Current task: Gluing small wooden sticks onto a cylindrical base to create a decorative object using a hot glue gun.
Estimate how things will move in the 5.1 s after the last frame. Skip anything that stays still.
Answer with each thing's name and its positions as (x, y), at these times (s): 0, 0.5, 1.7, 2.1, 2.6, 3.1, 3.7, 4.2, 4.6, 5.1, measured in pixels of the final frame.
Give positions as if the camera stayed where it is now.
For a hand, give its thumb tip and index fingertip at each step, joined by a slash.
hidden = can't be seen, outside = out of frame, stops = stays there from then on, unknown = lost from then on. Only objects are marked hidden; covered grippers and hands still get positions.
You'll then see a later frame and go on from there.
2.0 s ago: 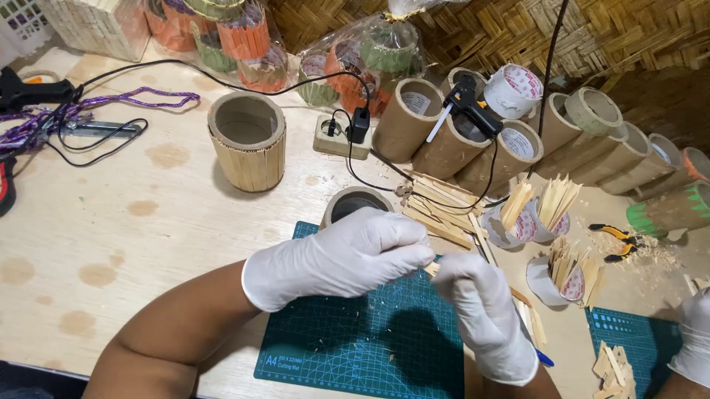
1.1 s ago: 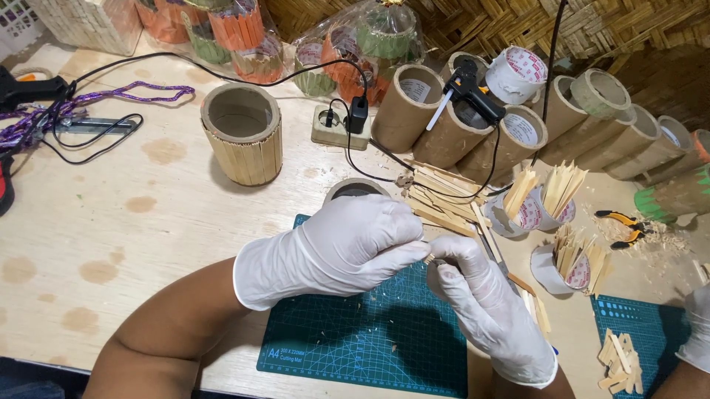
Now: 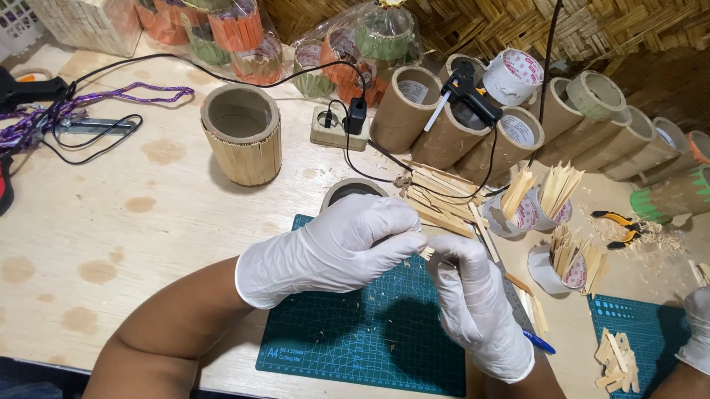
left hand: (423, 238)/(394, 248) (427, 245)/(398, 254) (425, 241)/(396, 251) (424, 240)/(398, 249) (427, 250)/(397, 248) (427, 254)/(401, 253) (425, 254)/(404, 254) (423, 243)/(402, 250) (428, 249)/(403, 257) (428, 250)/(403, 257)
right hand: (443, 267)/(434, 242) (432, 265)/(420, 251) (431, 269)/(420, 260) (431, 267)/(422, 259) (445, 261)/(436, 251) (439, 265)/(430, 252) (439, 267)/(431, 259) (451, 264)/(438, 262) (440, 267)/(430, 247) (438, 267)/(428, 245)

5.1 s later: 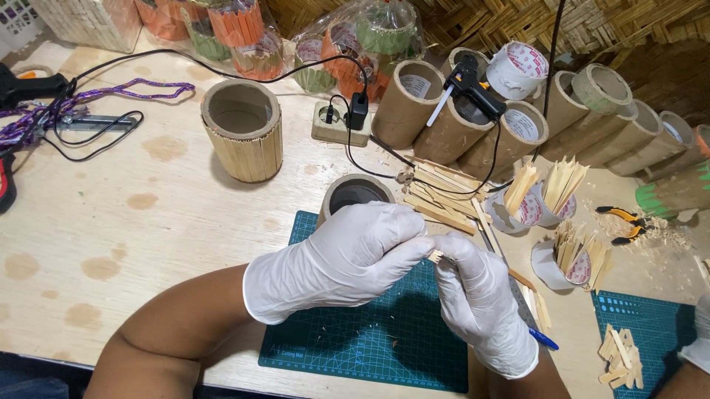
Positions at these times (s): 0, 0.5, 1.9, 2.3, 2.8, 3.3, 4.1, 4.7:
right hand: (441, 263)/(430, 241) (439, 265)/(431, 241) (431, 261)/(423, 245) (433, 262)/(423, 246) (442, 267)/(422, 254) stops

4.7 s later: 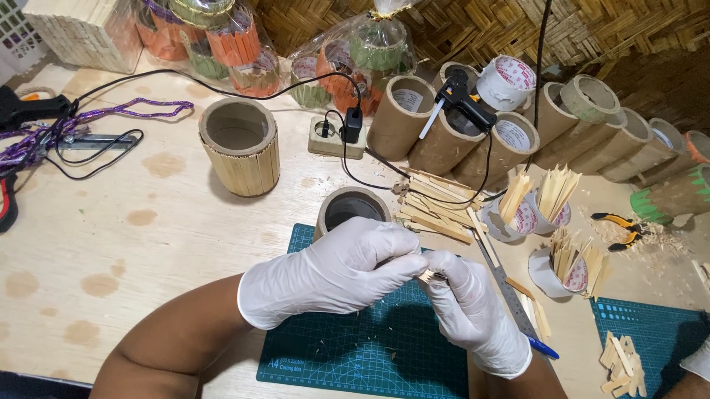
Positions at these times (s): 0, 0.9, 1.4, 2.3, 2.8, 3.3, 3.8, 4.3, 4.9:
small wooden stick: (425, 276) (425, 278) (420, 276) (419, 289) (425, 273) (429, 263) (428, 262) (427, 266) (430, 283)
yellow utility knife: (439, 278) (440, 279) (434, 279) (432, 291) (470, 275) (450, 273) (443, 269) (440, 270) (443, 297)
left hand: (424, 263)/(394, 272) (423, 263)/(396, 274) (421, 262)/(391, 274) (423, 275)/(391, 285) (419, 264)/(398, 268) (422, 263)/(403, 257) (426, 265)/(406, 252) (424, 268)/(407, 255) (421, 273)/(408, 273)
right hand: (429, 280)/(413, 265) (430, 282)/(412, 264) (423, 279)/(407, 265) (418, 288)/(400, 278) (450, 277)/(447, 264) (456, 282)/(424, 251) (450, 278)/(431, 259) (446, 276)/(428, 270) (450, 282)/(424, 284)

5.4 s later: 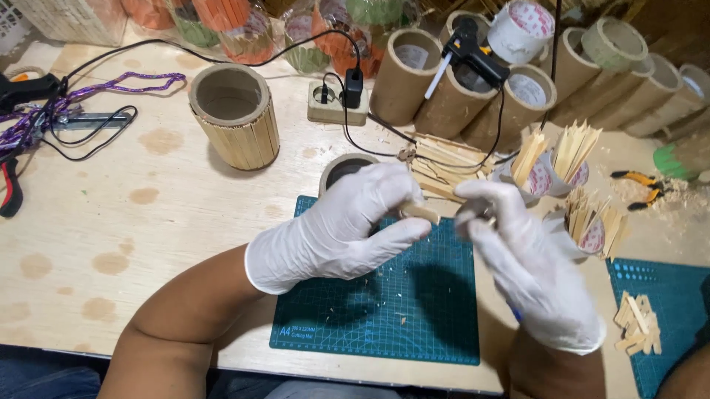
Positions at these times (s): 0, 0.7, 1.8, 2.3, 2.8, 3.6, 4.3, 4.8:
small wooden stick: (419, 212) (406, 208) (413, 188) (417, 193) (419, 207) (410, 223) (420, 221) (417, 217)
yellow utility knife: (484, 219) (443, 273) stops
blue-handled cutters: hidden (524, 302) (479, 225) (476, 233) (479, 241) (469, 245) (481, 249) (482, 244)
left hand: (425, 228)/(414, 212) (406, 222)/(414, 231) (405, 196)/(398, 181) (411, 196)/(401, 180) (412, 206)/(417, 185) (398, 224)/(420, 217) (410, 213)/(422, 197) (407, 208)/(419, 193)
right hand: (475, 224)/(455, 196) (514, 324)/(531, 282) (474, 244)/(465, 183) (471, 247)/(460, 194) (477, 258)/(452, 207) (483, 251)/(430, 211) (493, 257)/(441, 214) (485, 252)/(444, 207)

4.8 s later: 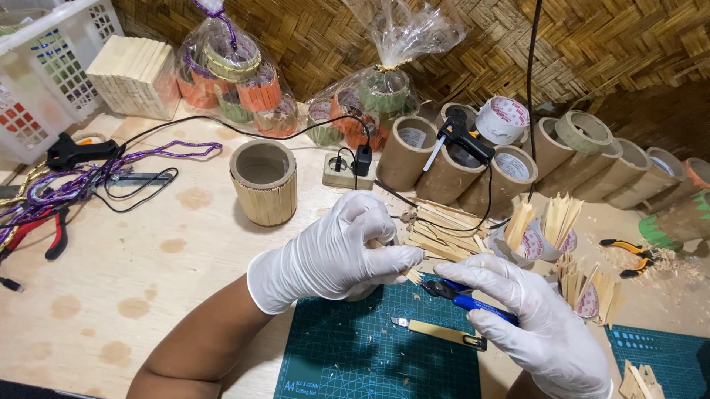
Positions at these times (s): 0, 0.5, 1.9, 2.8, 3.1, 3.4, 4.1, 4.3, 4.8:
small wooden stick: (413, 276) (416, 284) (414, 235) (417, 239) (416, 242) (417, 242) (409, 238) stops
blue-handled cutters: (466, 300) (463, 298) (467, 262) (460, 258) (459, 260) (461, 261) (443, 239) (444, 237) (439, 234)
left hand: (405, 267)/(414, 255) (407, 278)/(417, 263) (408, 226)/(421, 249) (410, 240)/(418, 274) (409, 240)/(420, 274) (411, 244)/(422, 276) (403, 233)/(417, 264) (403, 232)/(416, 264) (399, 231)/(414, 258)
right hand: (470, 307)/(435, 268) (466, 305)/(430, 268) (450, 267)/(483, 226) (448, 261)/(474, 229) (448, 267)/(471, 231) (454, 264)/(470, 230) (430, 251)/(449, 200) (430, 249)/(464, 222) (426, 243)/(461, 221)

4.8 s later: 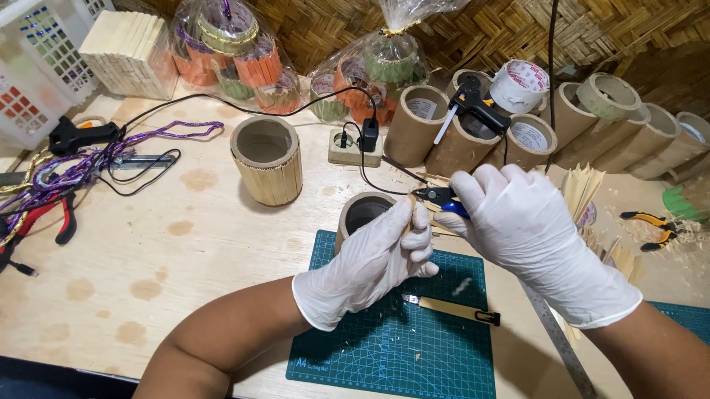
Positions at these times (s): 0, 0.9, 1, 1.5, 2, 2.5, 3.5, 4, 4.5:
small wooden stick: (413, 206) (418, 212) (418, 212) (421, 218) (425, 212) (442, 233) (290, 191) hidden hidden
blue-handled cutters: (447, 203) (460, 212) (459, 212) (458, 214) (468, 209) (500, 263) (510, 315) stops
black hot glue gun with glue stick: (475, 105) (475, 105) (475, 105) (475, 105) (475, 105) (475, 105) (475, 105) (479, 87) (511, 177)
left hand: (405, 199)/(421, 226) (411, 205)/(426, 235) (411, 205)/(427, 236) (415, 212)/(429, 243) (417, 209)/(430, 240) (444, 242)/(460, 237) (293, 199)/(309, 190) (335, 262)/(316, 196) (360, 258)/(356, 199)
right hand: (434, 212)/(471, 188) (454, 221)/(469, 175) (450, 222)/(466, 173) (447, 221)/(467, 177) (459, 221)/(463, 186) (481, 273)/(497, 260) (507, 147)/(504, 139) (503, 102)/(496, 81) (517, 228)/(496, 189)

